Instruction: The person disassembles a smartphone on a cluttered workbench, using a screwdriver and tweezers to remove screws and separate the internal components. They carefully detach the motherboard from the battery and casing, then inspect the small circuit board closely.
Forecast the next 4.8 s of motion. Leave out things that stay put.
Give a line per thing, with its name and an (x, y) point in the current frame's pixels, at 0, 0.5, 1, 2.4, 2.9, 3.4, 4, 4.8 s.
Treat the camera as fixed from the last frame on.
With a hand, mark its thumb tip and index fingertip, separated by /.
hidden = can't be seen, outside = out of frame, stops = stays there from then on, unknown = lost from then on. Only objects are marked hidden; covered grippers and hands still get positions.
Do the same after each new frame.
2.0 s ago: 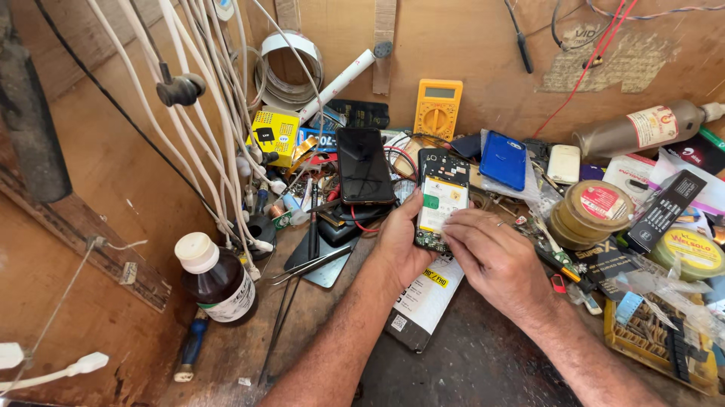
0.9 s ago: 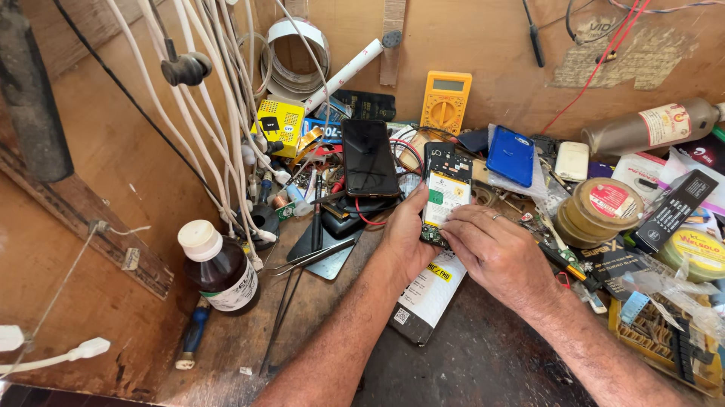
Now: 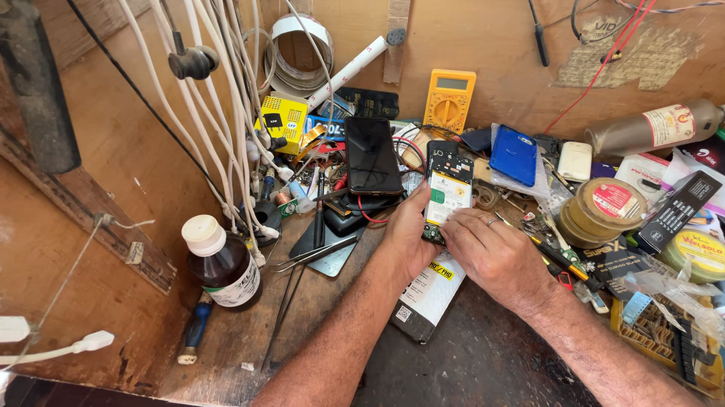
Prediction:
right hand: (454, 240)/(450, 225) (450, 240)/(448, 226) (449, 226)/(451, 219) (440, 231)/(448, 225) (441, 233)/(448, 226) (448, 227)/(455, 223) (547, 219)/(551, 214) (582, 192)/(592, 182)

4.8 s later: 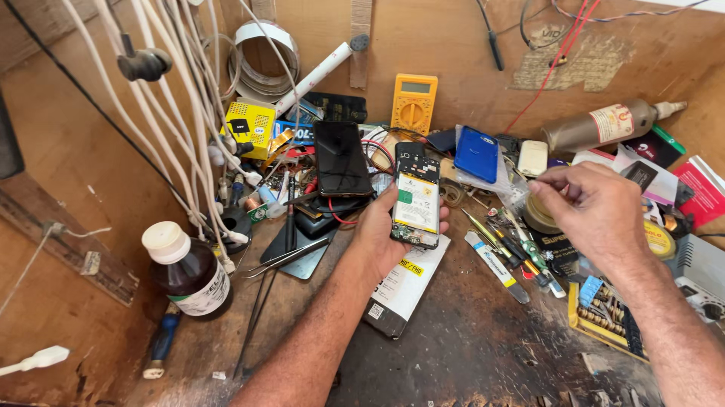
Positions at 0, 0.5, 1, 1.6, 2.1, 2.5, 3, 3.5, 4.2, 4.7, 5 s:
long black tweezers: (253, 321) (253, 321) (253, 321) (253, 321) (253, 321) (251, 325) (217, 320) (334, 276) (480, 220) (469, 242) (468, 244)
round amber flux jar with red label: (542, 211) (557, 196) (564, 179) (554, 183) stops
right hand: (537, 189)/(546, 180) (530, 221)/(552, 161) (533, 203)/(578, 143) (502, 190)/(572, 103) (310, 249)/(311, 235) (265, 301)/(251, 293) (247, 303)/(249, 287) (307, 232)/(303, 205) (451, 222)/(453, 210) (439, 242)/(441, 228) (437, 243)/(439, 229)

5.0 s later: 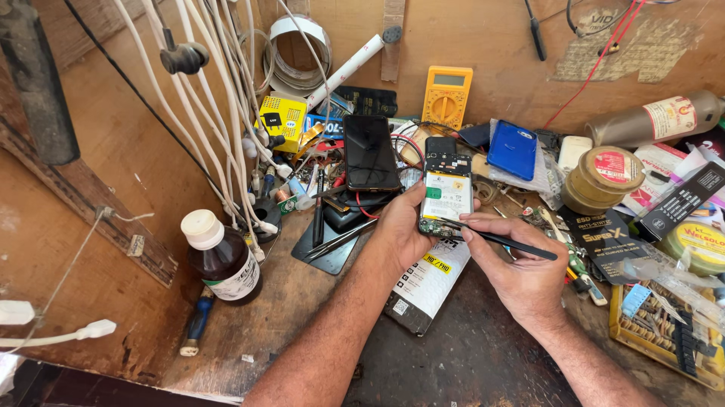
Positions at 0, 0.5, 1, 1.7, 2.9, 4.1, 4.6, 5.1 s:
long black tweezers: (501, 240) (497, 244) (493, 247) (495, 233) (493, 248) (564, 203) (550, 209) hidden
left hand: (421, 182)/(453, 178) (420, 180)/(456, 180) (423, 182)/(455, 179) (418, 182)/(446, 176) (418, 181)/(449, 177) (417, 170)/(445, 163) (421, 171)/(448, 162) (426, 175)/(452, 167)
right hand: (469, 236)/(472, 222) (463, 239)/(468, 227) (461, 240)/(465, 227) (467, 232)/(469, 219) (460, 241)/(465, 228) (550, 192)/(543, 192) (535, 223)/(558, 222) (509, 217)/(506, 214)

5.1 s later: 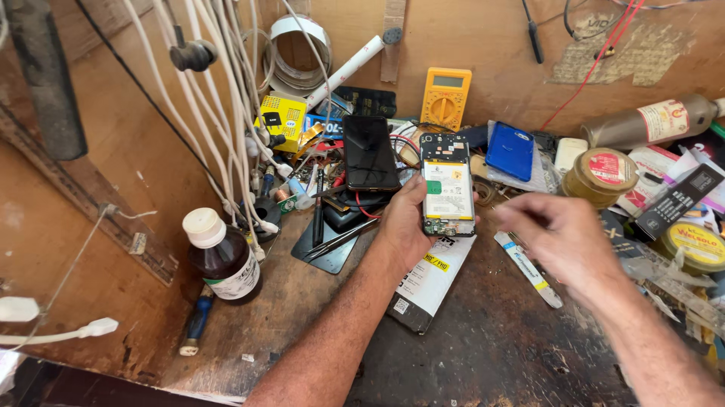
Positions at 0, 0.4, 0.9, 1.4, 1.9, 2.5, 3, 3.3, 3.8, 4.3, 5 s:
small green circuit board: (445, 228) (441, 229) (441, 229) (435, 227) (436, 227) (435, 228) (437, 228) (435, 229) (436, 229) (435, 230) (499, 181)
left hand: (424, 176)/(450, 169) (423, 177)/(447, 170) (422, 179)/(442, 169) (420, 179)/(440, 170) (419, 180)/(440, 171) (418, 180)/(441, 173) (419, 181)/(442, 174) (417, 181)/(441, 175) (419, 182)/(441, 175) (420, 183)/(440, 174) (440, 185)/(454, 173)
right hand: (506, 219)/(503, 216) (463, 225)/(456, 229) (457, 220)/(456, 231) (445, 229)/(455, 234) (449, 239)/(458, 229) (448, 241)/(453, 230) (451, 241)/(455, 233) (447, 243)/(452, 230) (447, 242)/(455, 231) (451, 231)/(460, 225) (514, 188)/(510, 197)

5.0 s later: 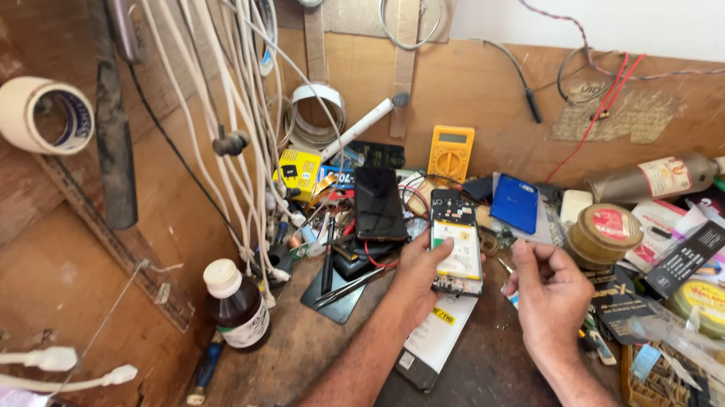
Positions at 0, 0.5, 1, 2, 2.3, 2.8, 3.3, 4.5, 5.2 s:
opened smartphone with exposed battery: (455, 243) (454, 243) (477, 217) (525, 202) (525, 201) (519, 206) stops
small green circuit board: (506, 239) (500, 240) (536, 229) (552, 226) (549, 222) (540, 227) (492, 239) (490, 249) (493, 251)
left hand: (449, 240)/(463, 228) (447, 235)/(463, 232) (468, 204)/(469, 206) (512, 182)/(498, 178) (514, 190)/(501, 185) (488, 186)/(485, 185) (472, 222)/(483, 224) (474, 238)/(476, 241) (478, 244)/(479, 245)
right hand: (521, 246)/(517, 254) (510, 250)/(511, 256) (551, 240)/(549, 247) (565, 232)/(564, 240) (561, 231)/(562, 239) (553, 234)/(556, 242) (508, 244)/(512, 251) (508, 251)/(501, 249) (511, 251)/(503, 249)

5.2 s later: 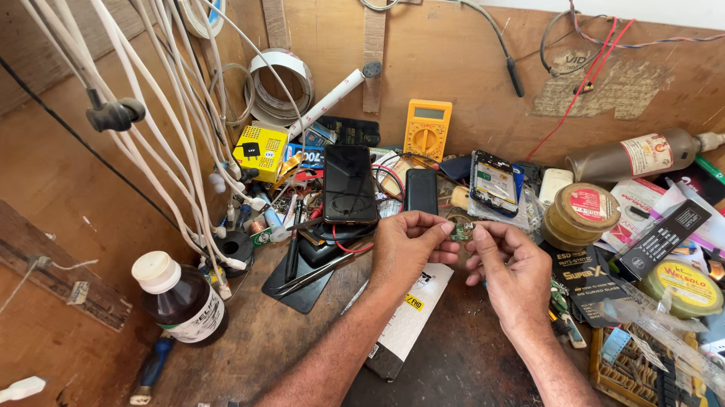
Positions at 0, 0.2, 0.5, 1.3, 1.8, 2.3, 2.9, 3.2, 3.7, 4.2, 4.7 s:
left hand: (446, 224)/(448, 225) (451, 226)/(452, 225) (451, 227)/(453, 223) (451, 230)/(453, 207) (450, 232)/(447, 211) (451, 230)/(451, 213) (441, 224)/(448, 218) stops

